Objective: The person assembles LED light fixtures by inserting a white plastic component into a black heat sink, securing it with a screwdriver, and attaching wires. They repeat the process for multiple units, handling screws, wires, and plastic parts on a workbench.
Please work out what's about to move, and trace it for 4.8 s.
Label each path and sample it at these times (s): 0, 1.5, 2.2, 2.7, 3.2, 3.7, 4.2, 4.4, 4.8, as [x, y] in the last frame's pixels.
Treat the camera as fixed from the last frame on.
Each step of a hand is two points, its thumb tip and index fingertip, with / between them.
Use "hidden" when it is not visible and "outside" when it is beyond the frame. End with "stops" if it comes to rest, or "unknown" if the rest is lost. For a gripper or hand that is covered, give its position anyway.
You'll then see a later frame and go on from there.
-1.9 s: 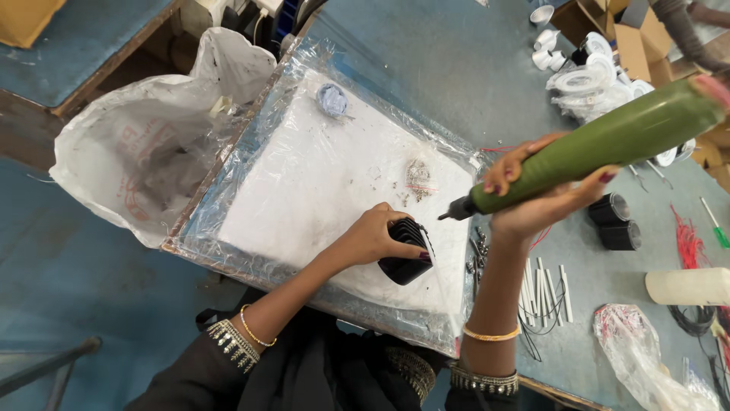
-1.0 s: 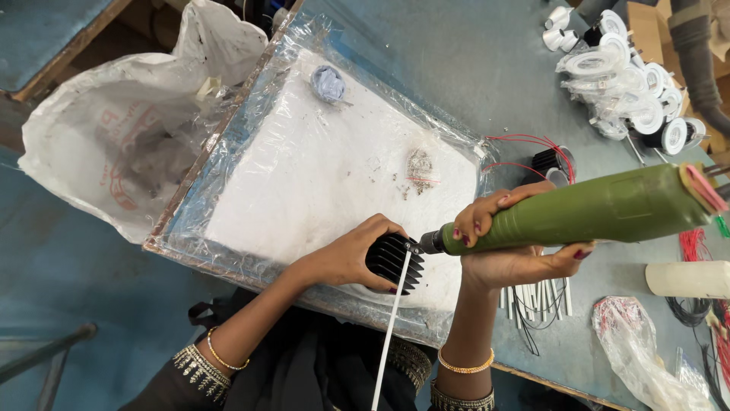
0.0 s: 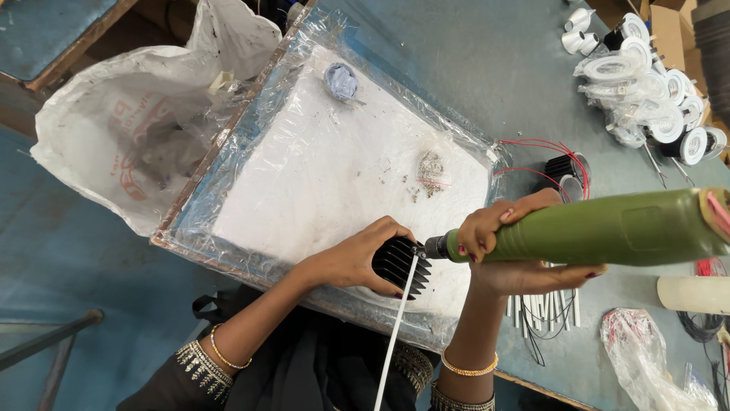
green electric screwdriver: [587, 231] [596, 229] [593, 240] [578, 244] [584, 240] [592, 236] [577, 248] [552, 253] [579, 244]
left hand: [397, 298]/[412, 243] [399, 299]/[412, 214] [399, 300]/[412, 220] [400, 297]/[412, 225] stops
right hand: [616, 275]/[517, 222] [633, 277]/[526, 226] [632, 286]/[529, 235] [621, 296]/[523, 238] [620, 289]/[531, 231] [617, 294]/[529, 230] [621, 303]/[526, 234] [566, 279]/[515, 233] [621, 287]/[529, 228]

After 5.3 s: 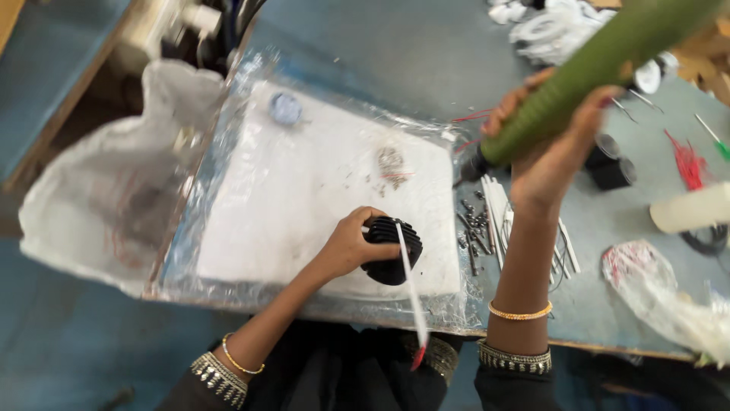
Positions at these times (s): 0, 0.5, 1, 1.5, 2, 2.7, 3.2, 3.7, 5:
green electric screwdriver: [582, 78] outside stops
black heat sink with white wire sleeve: [391, 249] [448, 207] [429, 83] [430, 47] [431, 10] stops
black finned heat sink: [614, 174] [614, 174] [614, 174] [614, 174] [614, 174] [627, 171] [627, 179] [589, 201] [402, 248]
black finned heat sink: [601, 152] [601, 152] [601, 152] [601, 152] [601, 152] [603, 148] [600, 153] [560, 171] [561, 172]
left hand: [399, 250]/[388, 223] [440, 167]/[455, 193] [446, 194]/[435, 206] [431, 195]/[439, 191] [448, 200]/[435, 210] [389, 209]/[384, 215] [385, 202]/[377, 205] [416, 188]/[410, 196] [425, 171]/[432, 174]
right hand: [598, 112]/[532, 100] [486, 206]/[491, 175] [458, 69]/[453, 69] outside [605, 123]/[612, 119] [602, 167]/[626, 134] [604, 154]/[618, 146] [581, 184]/[591, 164] [514, 223]/[523, 218]

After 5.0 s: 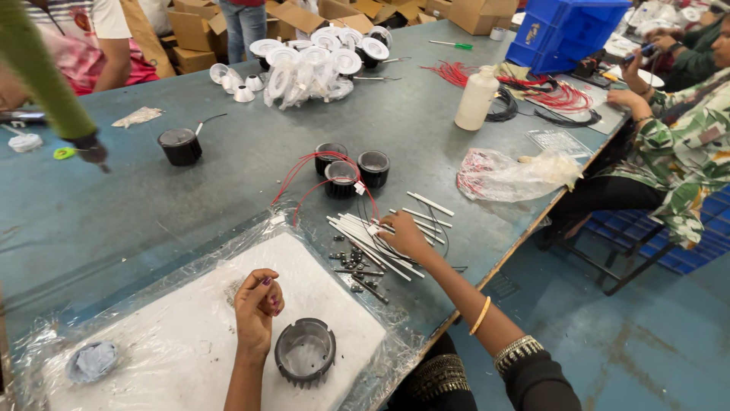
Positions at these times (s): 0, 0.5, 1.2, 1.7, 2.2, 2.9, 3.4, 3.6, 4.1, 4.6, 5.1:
LED chip with red and black wires: [375, 226] [408, 172] [505, 370] outside outside outside outside outside outside outside outside
small paste applicator stick: hidden hidden hidden hidden hidden [108, 351] [111, 347] [107, 345] [113, 341] [144, 333] outside
left hand: [267, 282]/[274, 278] [271, 282]/[279, 278] [252, 281]/[260, 274] outside outside outside outside outside outside outside outside
right hand: [379, 233]/[382, 223] [406, 170]/[408, 170] [518, 389]/[500, 366] outside [144, 364]/[118, 347] [112, 343]/[107, 346] [117, 337]/[113, 341] [114, 334]/[111, 339] [124, 328]/[122, 334] [153, 316]/[153, 317] outside/[221, 406]

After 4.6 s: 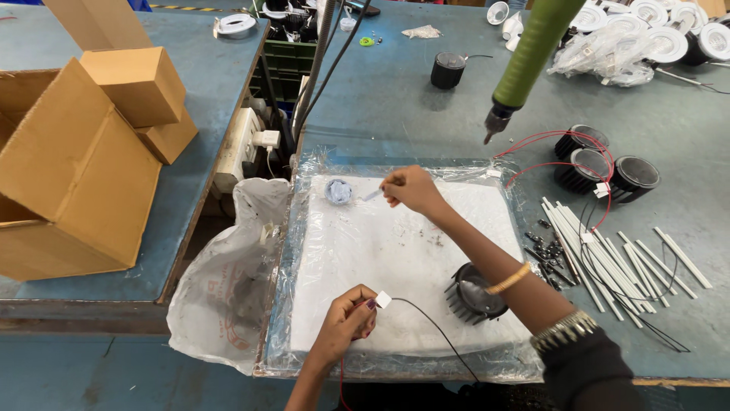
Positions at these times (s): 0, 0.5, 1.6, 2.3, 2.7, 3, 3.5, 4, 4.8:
LED chip with red and black wires: [382, 299] [383, 295] [382, 297] [381, 299] [382, 300] [378, 301] [375, 302] [425, 320] [486, 289]
small paste applicator stick: [373, 194] [397, 278] [390, 305] [395, 303] [392, 245] [355, 189] [361, 198] stops
left hand: [371, 302]/[378, 308] [371, 298]/[379, 306] [369, 297]/[379, 307] [368, 296]/[375, 310] [368, 299]/[375, 310] [367, 297]/[370, 311] [362, 298]/[364, 311] [404, 321]/[412, 325] [462, 284]/[457, 281]
right hand: [384, 187]/[381, 188] [416, 285]/[414, 276] [405, 333]/[397, 314] [419, 327]/[410, 313] [413, 249]/[408, 247] [360, 192]/[360, 190] [361, 229]/[360, 217] [459, 366]/[435, 329] [522, 314]/[486, 292]

